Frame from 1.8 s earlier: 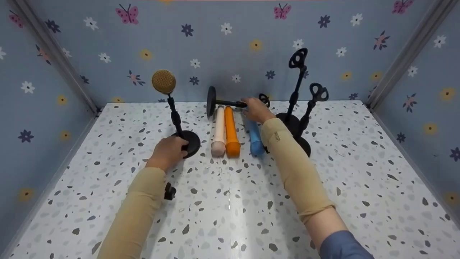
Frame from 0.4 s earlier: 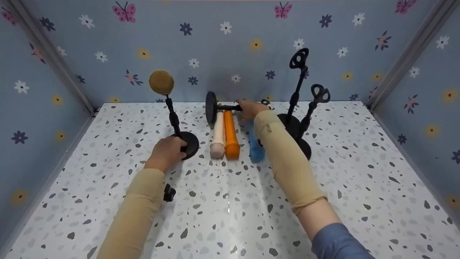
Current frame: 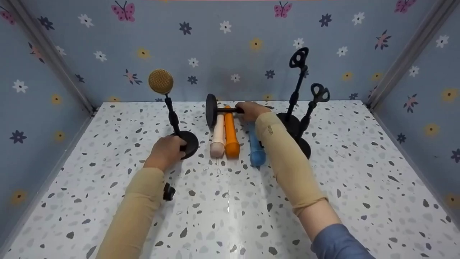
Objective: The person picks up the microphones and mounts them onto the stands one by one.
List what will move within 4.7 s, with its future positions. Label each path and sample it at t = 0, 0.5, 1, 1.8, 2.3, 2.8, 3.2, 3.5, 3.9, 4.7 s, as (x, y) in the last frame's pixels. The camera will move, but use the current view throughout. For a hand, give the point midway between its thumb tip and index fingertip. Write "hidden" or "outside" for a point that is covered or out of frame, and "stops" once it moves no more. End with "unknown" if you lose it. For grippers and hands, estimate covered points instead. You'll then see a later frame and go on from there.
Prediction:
blue microphone: (256, 145) (256, 145) (251, 143) (249, 130) (280, 136) (289, 141) (297, 150) (301, 154) (298, 151) (294, 143)
left hand: (182, 145) (182, 144) (182, 145) (182, 145) (180, 151) (221, 144) (239, 122) (241, 111) (233, 112) (228, 112)
right hand: (233, 110) (242, 121) (246, 144) (239, 131) (265, 131) (274, 130) (281, 137) (285, 142) (285, 134) (284, 126)

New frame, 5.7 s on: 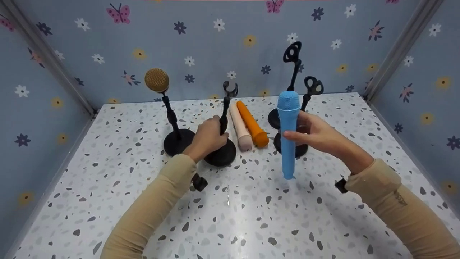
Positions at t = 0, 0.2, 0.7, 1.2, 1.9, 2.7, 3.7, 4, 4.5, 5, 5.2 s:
blue microphone: (288, 132) (287, 129) (290, 120) (290, 118) (285, 104) (283, 78) (259, 88) (262, 89) (244, 91) (225, 84) (239, 81)
black microphone stand: (224, 129) (226, 137) (239, 145) (243, 150) stops
pale pink microphone: (240, 127) (242, 127) (223, 125) stops
left hand: (220, 127) (226, 135) (243, 142) (247, 146) (245, 141) (244, 144) (246, 140) stops
right hand: (278, 120) (277, 119) (280, 110) (278, 107) (271, 98) (263, 76) (240, 85) (240, 86) (229, 99) (217, 89) (224, 87)

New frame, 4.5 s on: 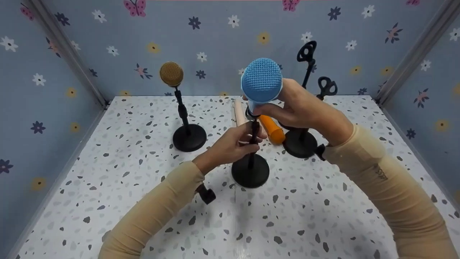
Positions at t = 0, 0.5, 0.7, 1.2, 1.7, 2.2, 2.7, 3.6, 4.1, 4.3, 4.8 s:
blue microphone: (259, 88) (241, 81) (255, 78) (265, 83) (267, 83) (263, 100) (274, 107) (276, 106) (272, 106) (269, 105) (265, 105)
left hand: (255, 139) (255, 138) (255, 136) (253, 113) (257, 116) (258, 112) (259, 118) (259, 130) stops
right hand: (244, 96) (232, 85) (240, 84) (247, 89) (248, 84) (250, 102) (260, 105) (260, 102) (259, 101) (256, 103) (252, 103)

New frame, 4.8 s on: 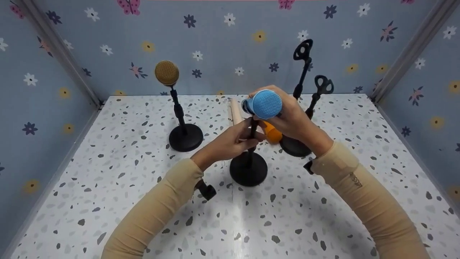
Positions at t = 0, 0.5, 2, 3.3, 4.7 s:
left hand: (255, 127) (255, 127) (250, 138) (250, 143) (251, 142)
right hand: (248, 102) (247, 102) (261, 123) (248, 165) (250, 166)

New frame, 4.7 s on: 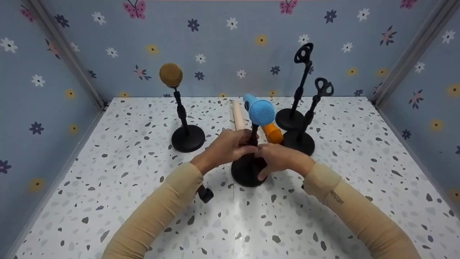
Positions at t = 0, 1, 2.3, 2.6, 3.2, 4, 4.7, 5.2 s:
left hand: (252, 143) (254, 141) (254, 128) (254, 128) (257, 135) stops

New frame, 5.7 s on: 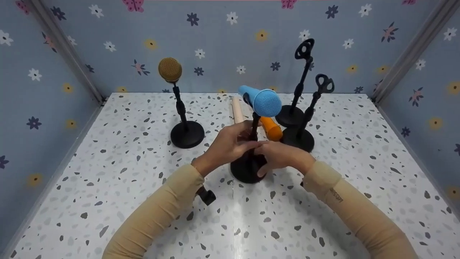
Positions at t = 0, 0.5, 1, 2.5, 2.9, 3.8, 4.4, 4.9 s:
blue microphone: (260, 99) (259, 98) (259, 98) (259, 98) (259, 98) (259, 98) (272, 96) (277, 89)
black microphone stand: (253, 142) (253, 142) (253, 142) (252, 143) (252, 143) (252, 143) (263, 141) (266, 133)
left hand: (254, 132) (255, 132) (253, 137) (249, 148) (240, 167) (241, 167) (250, 165) (253, 154)
right hand: (251, 165) (251, 165) (250, 163) (250, 164) (250, 164) (251, 163) (258, 161) (262, 155)

